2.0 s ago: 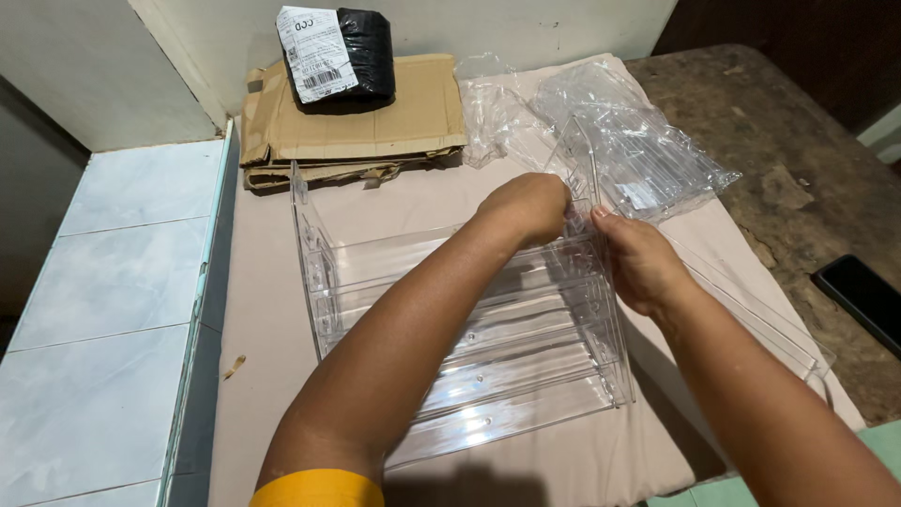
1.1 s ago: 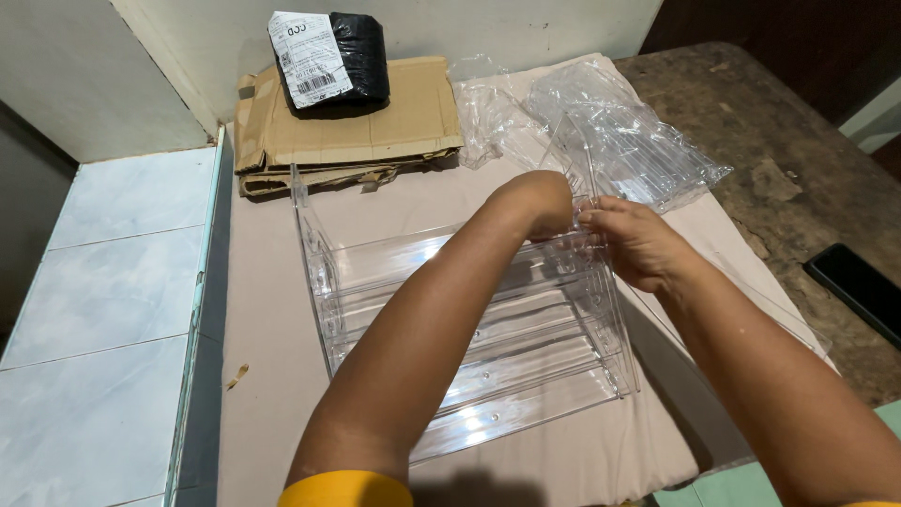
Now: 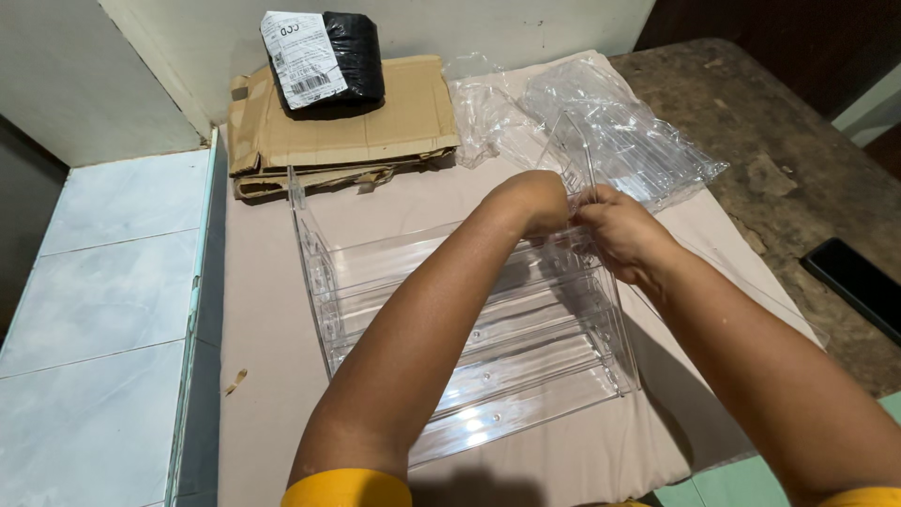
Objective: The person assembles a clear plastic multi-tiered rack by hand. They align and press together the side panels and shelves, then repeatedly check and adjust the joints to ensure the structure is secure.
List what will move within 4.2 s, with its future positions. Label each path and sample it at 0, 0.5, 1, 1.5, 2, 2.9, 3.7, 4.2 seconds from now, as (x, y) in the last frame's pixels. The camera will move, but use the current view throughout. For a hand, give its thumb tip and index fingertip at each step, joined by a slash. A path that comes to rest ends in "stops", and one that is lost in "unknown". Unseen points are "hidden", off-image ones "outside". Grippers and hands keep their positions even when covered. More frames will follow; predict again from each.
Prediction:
clear plastic tiered rack: (467, 318) (468, 315) (478, 314) (489, 323) stops
left hand: (554, 223)/(551, 229) (552, 223)/(546, 230) (487, 199)/(483, 175) (302, 271)/(286, 252) (328, 284)/(354, 271) (322, 275)/(352, 260) (320, 275)/(351, 260) (302, 281)/(357, 279)
right hand: (576, 213)/(571, 206) (575, 214)/(568, 207) (572, 202)/(585, 175) (416, 249)/(405, 227) (344, 275)/(343, 266) (335, 285)/(346, 291) (339, 288)/(355, 286) (342, 297)/(355, 292)

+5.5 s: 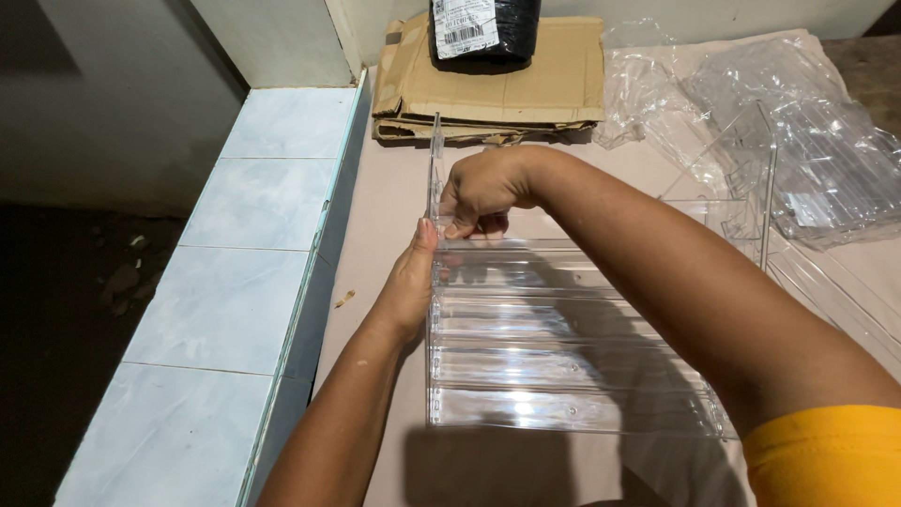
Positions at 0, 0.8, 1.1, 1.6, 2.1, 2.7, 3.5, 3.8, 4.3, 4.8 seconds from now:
clear plastic tiered rack: (588, 307) (593, 310) (596, 313) (596, 318) (598, 321) stops
left hand: (423, 221)/(462, 228) (435, 223)/(465, 224) (443, 219)/(458, 224) (452, 225)/(455, 234) (451, 229)/(459, 234) (447, 236)/(466, 229) (441, 247)/(461, 212) stops

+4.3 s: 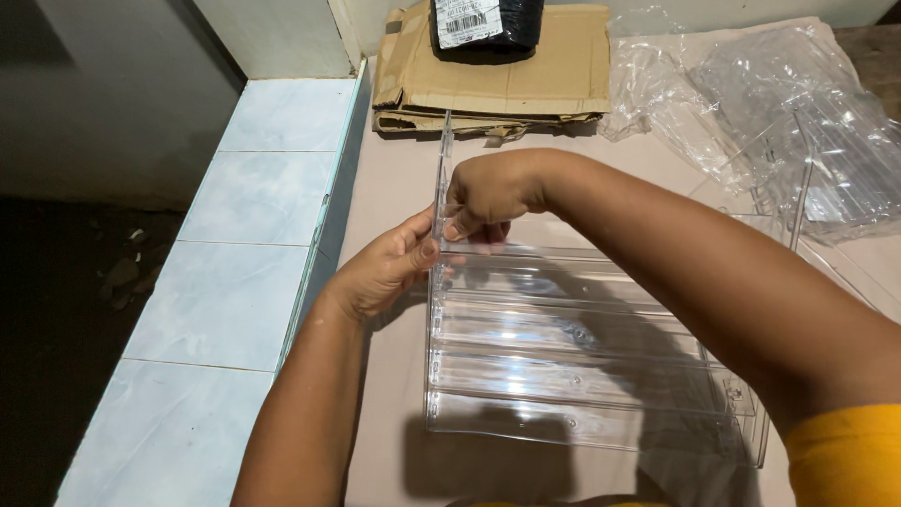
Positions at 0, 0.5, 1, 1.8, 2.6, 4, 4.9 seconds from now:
right hand: (450, 236)/(464, 245) (448, 240)/(464, 242) (451, 247)/(460, 200) (452, 246)/(466, 245) stops

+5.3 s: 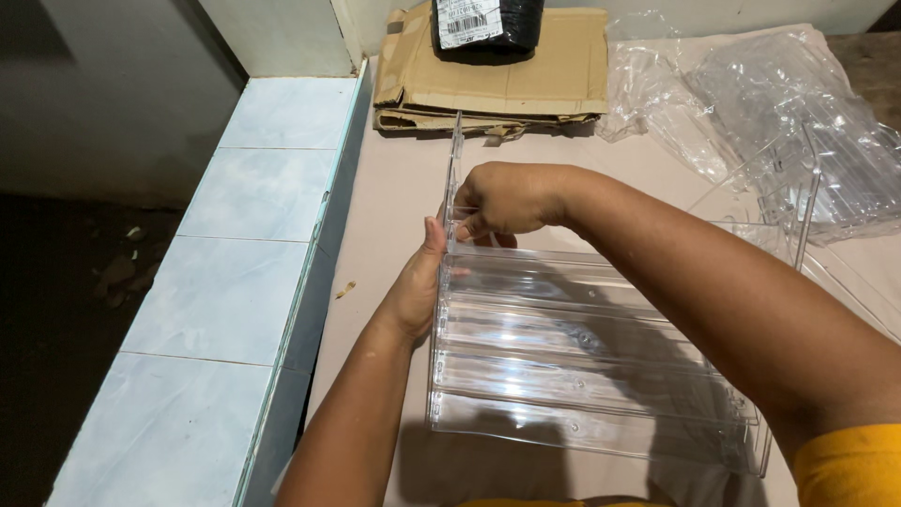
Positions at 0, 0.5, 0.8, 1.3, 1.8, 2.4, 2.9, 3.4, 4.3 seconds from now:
right hand: (459, 241)/(469, 238) (461, 228)/(466, 220) (474, 227)/(470, 222) (469, 234)/(469, 236) (459, 227)/(472, 237) (472, 231)/(466, 235) (455, 232)/(467, 241) stops

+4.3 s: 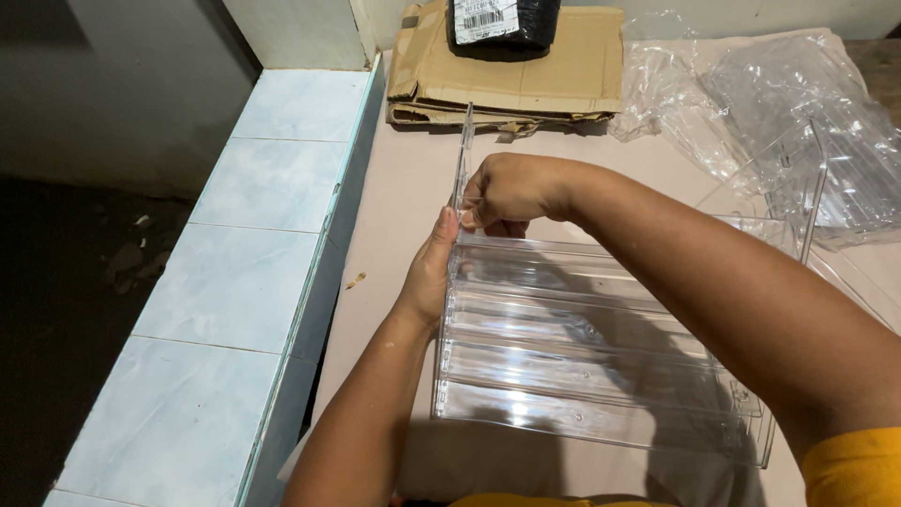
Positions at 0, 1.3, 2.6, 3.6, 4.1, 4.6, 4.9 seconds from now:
clear plastic tiered rack: (605, 314) (604, 320) (602, 325) (603, 323) (611, 325) (615, 330) (615, 331)
left hand: (443, 209)/(490, 211) (452, 210)/(476, 200) (449, 215)/(471, 208) (441, 214)/(470, 200) (441, 203)/(478, 210) (450, 207)/(471, 199) (453, 207)/(475, 208)
right hand: (466, 227)/(476, 232) (479, 223)/(477, 195) (472, 227)/(469, 227) (467, 225)/(470, 228) (482, 243)/(482, 244) (478, 241)/(485, 246) (479, 235)/(489, 239)

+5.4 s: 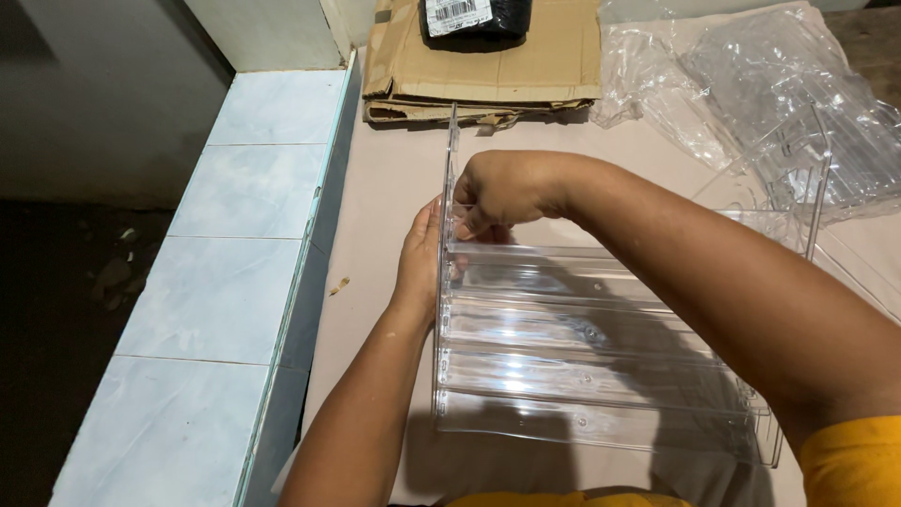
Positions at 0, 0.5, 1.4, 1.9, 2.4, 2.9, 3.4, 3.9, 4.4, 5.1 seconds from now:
left hand: (435, 206)/(451, 199) (435, 204)/(453, 198) (436, 208)/(452, 199) (432, 210)/(444, 196) (423, 207)/(437, 192) (443, 210)/(448, 227) (460, 214)/(452, 216) (460, 218)/(460, 237) (462, 215)/(471, 227) (428, 210)/(461, 238)
right hand: (463, 238)/(473, 239) (460, 236)/(470, 235) (458, 230)/(461, 233) (457, 230)/(464, 227) (463, 249)/(463, 179) (478, 257)/(472, 225) (484, 252)/(481, 235) (481, 247)/(482, 235) (486, 254)/(479, 235) (482, 248)/(475, 194)

